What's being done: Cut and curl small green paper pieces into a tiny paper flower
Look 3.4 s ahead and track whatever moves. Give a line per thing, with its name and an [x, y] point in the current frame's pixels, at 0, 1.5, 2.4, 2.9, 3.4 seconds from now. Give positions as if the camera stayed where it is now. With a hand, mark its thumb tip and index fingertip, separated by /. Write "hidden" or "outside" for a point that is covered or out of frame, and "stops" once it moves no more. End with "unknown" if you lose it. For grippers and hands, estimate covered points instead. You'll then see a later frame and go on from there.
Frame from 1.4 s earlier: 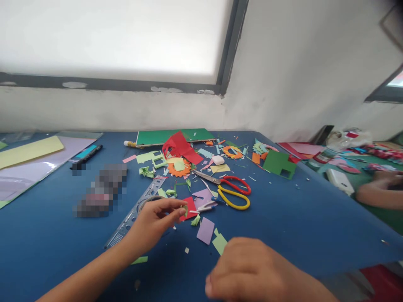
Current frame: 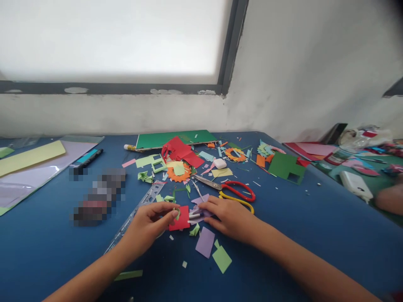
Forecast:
small folded green paper flower: [177, 214] [172, 206] stops
left hand: [179, 212]/[180, 210] [179, 201]/[176, 203] [177, 200]/[175, 204] stops
right hand: [206, 219]/[198, 209] [212, 219]/[201, 212] [211, 215]/[203, 214] [212, 214]/[203, 214] [219, 202]/[211, 200]

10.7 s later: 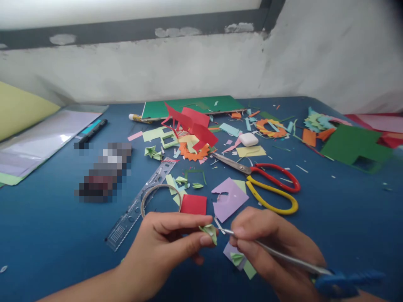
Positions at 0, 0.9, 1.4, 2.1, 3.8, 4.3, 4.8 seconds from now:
small folded green paper flower: [210, 232] [212, 236] [212, 237] [213, 238] [211, 236] [212, 237] [214, 240]
blue and silver drawing compass: [309, 270] [279, 283] [272, 285] [270, 286] [280, 286] stops
left hand: [215, 238]/[216, 221] [214, 245]/[217, 226] [215, 247]/[219, 228] [216, 246]/[219, 226] [215, 243]/[217, 226] [214, 244]/[217, 225] [213, 249]/[219, 228]
right hand: [235, 239]/[238, 242] [236, 254]/[234, 266] [237, 263]/[230, 272] [237, 264]/[229, 271] [238, 254]/[234, 267] [235, 253]/[231, 265] [234, 251]/[229, 266]

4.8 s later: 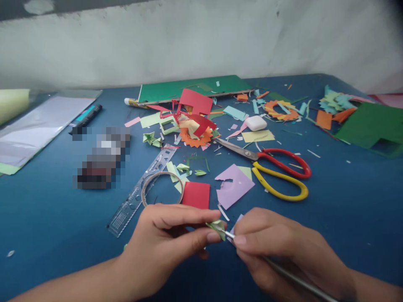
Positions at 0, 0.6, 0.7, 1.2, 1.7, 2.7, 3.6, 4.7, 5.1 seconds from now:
small folded green paper flower: [218, 228] [220, 231] [220, 232] [220, 232] [217, 226] [214, 221] [216, 223] [214, 216] [216, 221]
blue and silver drawing compass: [301, 282] [304, 284] [305, 284] [305, 284] [312, 285] [301, 291] [300, 291] [290, 291] [294, 295]
left hand: [217, 237]/[224, 217] [221, 241]/[227, 221] [222, 241]/[227, 220] [223, 243]/[227, 223] [220, 233]/[222, 215] [221, 231]/[220, 214] [222, 232]/[222, 216] [221, 221]/[222, 209] [219, 230]/[222, 214]
right hand: [241, 240]/[237, 258] [239, 241]/[237, 256] [241, 243]/[239, 258] [241, 238]/[236, 251] [244, 237]/[238, 251] [240, 238]/[228, 246] [240, 237]/[232, 249] [237, 235]/[224, 236] [236, 237]/[228, 245]

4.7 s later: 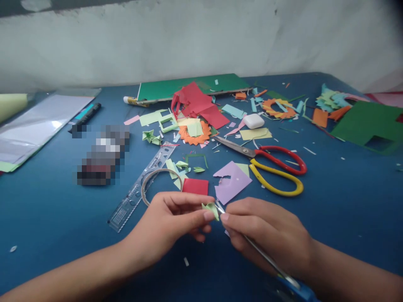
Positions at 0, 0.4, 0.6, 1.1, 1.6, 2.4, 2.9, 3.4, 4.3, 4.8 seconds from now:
blue and silver drawing compass: [282, 276] [286, 279] [279, 281] [278, 281] [280, 281] [278, 280] [277, 280] [277, 283] stops
left hand: [218, 214]/[220, 203] [216, 223]/[220, 208] [217, 220]/[220, 206] [218, 218]/[221, 205] [218, 219]/[219, 205] [219, 219]/[220, 205] [218, 223]/[220, 208] [217, 218]/[220, 205] [218, 220]/[221, 206] [219, 221]/[221, 206]
right hand: [233, 226]/[221, 227] [232, 229]/[225, 236] [231, 231]/[221, 229] [231, 230]/[218, 225] [230, 230]/[220, 231] [232, 231]/[221, 231] [233, 236]/[221, 234] [232, 235]/[219, 229] [233, 237]/[219, 234] [236, 237]/[221, 235]

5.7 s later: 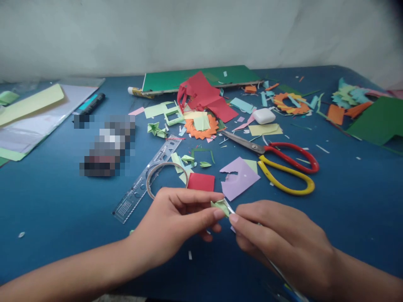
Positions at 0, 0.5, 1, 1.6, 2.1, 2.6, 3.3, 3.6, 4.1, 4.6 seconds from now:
small folded green paper flower: [222, 207] [222, 207] [223, 211] [224, 213] [226, 216] [222, 215] [226, 220] [223, 214] [220, 211] [221, 208]
blue and silver drawing compass: [287, 283] [287, 283] [289, 285] [288, 286] [290, 283] [301, 270] [311, 269] [302, 230] [291, 252] [284, 254]
left hand: [227, 215]/[232, 201] [228, 216]/[231, 202] [229, 214]/[235, 201] [231, 214]/[238, 203] [233, 217]/[238, 204] [233, 220]/[241, 219] [239, 224]/[240, 216] [232, 215]/[233, 203] [227, 205]/[232, 201] [218, 211]/[229, 201]
right hand: [243, 231]/[228, 227] [244, 233]/[228, 226] [244, 232]/[228, 227] [246, 235]/[227, 232] [248, 234]/[231, 233] [235, 216]/[250, 231] [241, 210]/[263, 229] [248, 186]/[271, 195] [227, 215]/[249, 218] [230, 210]/[251, 217]

